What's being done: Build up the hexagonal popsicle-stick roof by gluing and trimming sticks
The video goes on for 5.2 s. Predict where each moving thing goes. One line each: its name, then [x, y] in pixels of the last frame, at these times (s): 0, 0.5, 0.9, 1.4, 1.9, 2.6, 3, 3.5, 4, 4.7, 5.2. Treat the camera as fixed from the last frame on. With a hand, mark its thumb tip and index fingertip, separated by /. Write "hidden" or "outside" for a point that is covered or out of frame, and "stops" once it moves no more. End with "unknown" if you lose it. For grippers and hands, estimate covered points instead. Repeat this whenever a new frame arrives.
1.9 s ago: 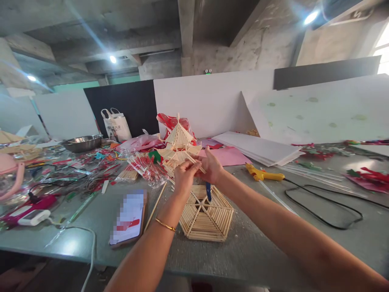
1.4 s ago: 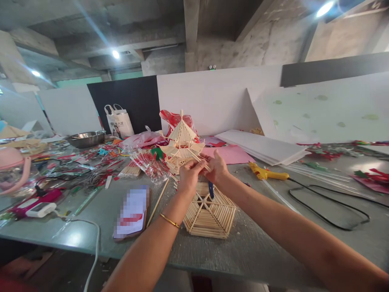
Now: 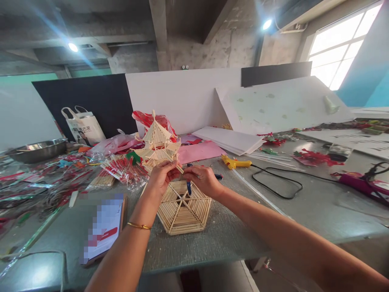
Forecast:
short wooden sticks: [179, 169] [182, 171] [179, 164] [172, 165] [174, 166] [178, 164] [185, 163] [183, 168] [183, 170] [175, 161] [174, 162]
blue-handled cutters: [189, 180] [189, 180] [189, 180] [189, 180] [195, 175] [208, 155] [220, 159] [218, 158] [215, 158] [196, 169] [191, 169]
left hand: [179, 162]/[178, 163] [183, 165]/[183, 167] [186, 165]/[186, 169] [177, 162]/[176, 167] [177, 163]/[175, 166] [177, 159]/[178, 160] [190, 168]/[188, 172] [187, 172]/[187, 173] [187, 173]/[186, 175] [171, 166]/[173, 167] [170, 168]/[172, 169]
right hand: [185, 174]/[181, 176] [186, 177]/[184, 179] [189, 180]/[188, 180] [189, 173]/[203, 174] [189, 177]/[193, 177] [195, 165]/[198, 164] [210, 163]/[211, 165] [208, 162]/[208, 163] [207, 160]/[208, 162] [203, 181]/[205, 180] [200, 182]/[200, 181]

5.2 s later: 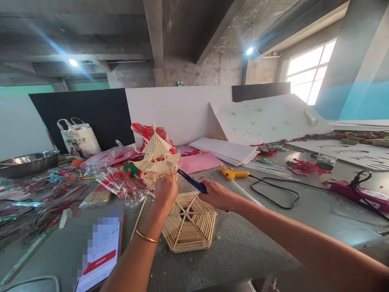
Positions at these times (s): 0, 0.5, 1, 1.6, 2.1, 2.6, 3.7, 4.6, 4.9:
short wooden sticks: [174, 174] [175, 175] [175, 174] [176, 175] [178, 178] [180, 180] hidden [178, 238] [167, 248]
blue-handled cutters: [194, 182] [193, 181] [192, 180] [191, 181] [190, 175] [198, 168] hidden [198, 172] [198, 172]
hexagonal stick roof panel: [188, 221] [188, 221] [188, 221] [188, 221] [188, 221] [188, 221] [188, 221] [182, 211] [180, 212]
right hand: [202, 195]/[202, 194] [201, 193]/[202, 192] [202, 193]/[202, 192] [201, 194]/[200, 192] [198, 187]/[201, 191] [196, 175]/[204, 171] [190, 179]/[185, 179] [182, 187]/[184, 188] [178, 187]/[177, 186]

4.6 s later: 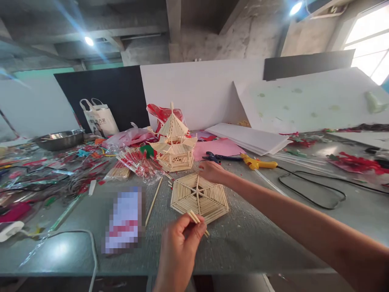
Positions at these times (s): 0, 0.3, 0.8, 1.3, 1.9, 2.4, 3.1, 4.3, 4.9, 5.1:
short wooden sticks: [198, 223] [186, 230] [173, 208] [172, 201] [176, 213] [206, 188] [184, 210] [226, 195] [231, 200] [230, 200]
hexagonal stick roof panel: [199, 196] [198, 197] [199, 196] [201, 196] [207, 204] [213, 207] [210, 203] [206, 201] stops
left hand: [204, 223]/[206, 226] [192, 231]/[194, 229] [180, 206]/[180, 205] [178, 198]/[176, 197] [184, 211]/[182, 209] [213, 197]/[213, 203] [194, 208]/[187, 206] [233, 201]/[231, 198] [237, 205]/[237, 206] [235, 205]/[235, 207]
right hand: [200, 173]/[201, 174] [196, 172]/[194, 171] [210, 177]/[215, 181] [211, 178]/[211, 181] [216, 179]/[215, 182] [211, 182]/[205, 183] [220, 182]/[225, 189] [221, 177]/[222, 180] [222, 179]/[222, 182] [221, 179]/[222, 184]

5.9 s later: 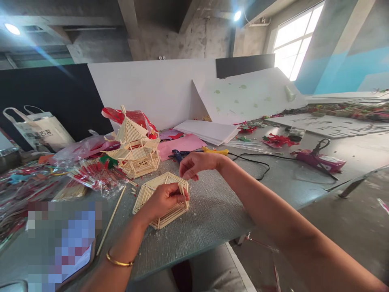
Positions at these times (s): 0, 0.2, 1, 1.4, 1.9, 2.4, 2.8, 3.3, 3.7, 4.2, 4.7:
short wooden sticks: [184, 193] [184, 193] [184, 192] [182, 188] [139, 209] [134, 212] [152, 211] [167, 173] [164, 171] [166, 176] [163, 177]
hexagonal stick roof panel: [161, 199] [161, 199] [161, 199] [161, 199] [161, 199] [163, 198] [169, 192] stops
left hand: [187, 198]/[188, 199] [187, 198]/[188, 200] [188, 198]/[189, 199] [186, 192]/[186, 194] [145, 205]/[144, 209] [142, 208]/[141, 208] [156, 209]/[156, 208] [173, 175]/[174, 175] [171, 173]/[173, 174] [170, 176]/[171, 182] [169, 174]/[169, 176]
right hand: [183, 179]/[182, 178] [185, 191]/[180, 184] [183, 189]/[182, 187] [179, 175]/[178, 175] [185, 175]/[187, 177] [180, 180]/[183, 183] [180, 173]/[183, 176] [175, 177]/[173, 180] [167, 183]/[170, 187] [176, 175]/[178, 180] [215, 158]/[215, 158]

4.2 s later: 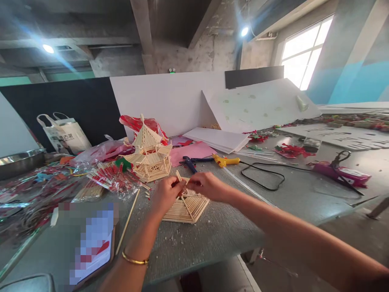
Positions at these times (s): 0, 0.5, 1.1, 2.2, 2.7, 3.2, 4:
short wooden sticks: [181, 182] [178, 182] [181, 182] [194, 175] [199, 183] [187, 183] [169, 182]
yellow hot glue gun: [224, 161] [221, 161] [224, 131] [205, 159] [202, 161] [201, 160] [215, 164]
left hand: [185, 182]/[185, 188] [185, 179]/[184, 182] [185, 180]/[186, 185] [198, 176]/[197, 182] [208, 180]/[211, 190] unknown
right hand: [190, 182]/[192, 186] [226, 167]/[226, 166] [221, 140]/[219, 141] [208, 166]/[207, 164] [208, 168]/[203, 162] [207, 168]/[203, 163] [214, 174]/[211, 178]

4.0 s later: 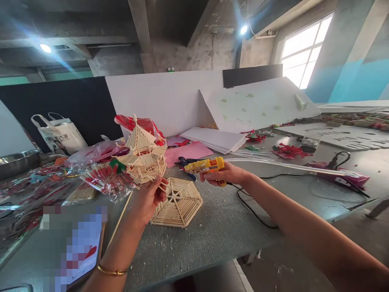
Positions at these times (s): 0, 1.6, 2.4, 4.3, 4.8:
short wooden sticks: [159, 184] [158, 185] [157, 185] hidden [154, 284]
yellow hot glue gun: [205, 165] [208, 176] [204, 178] hidden [203, 175]
left hand: [161, 175]/[166, 182] [167, 183]/[166, 183] [165, 181]/[164, 181] unknown
right hand: [205, 176]/[203, 179] [206, 190]/[202, 187] [203, 192]/[203, 188] unknown

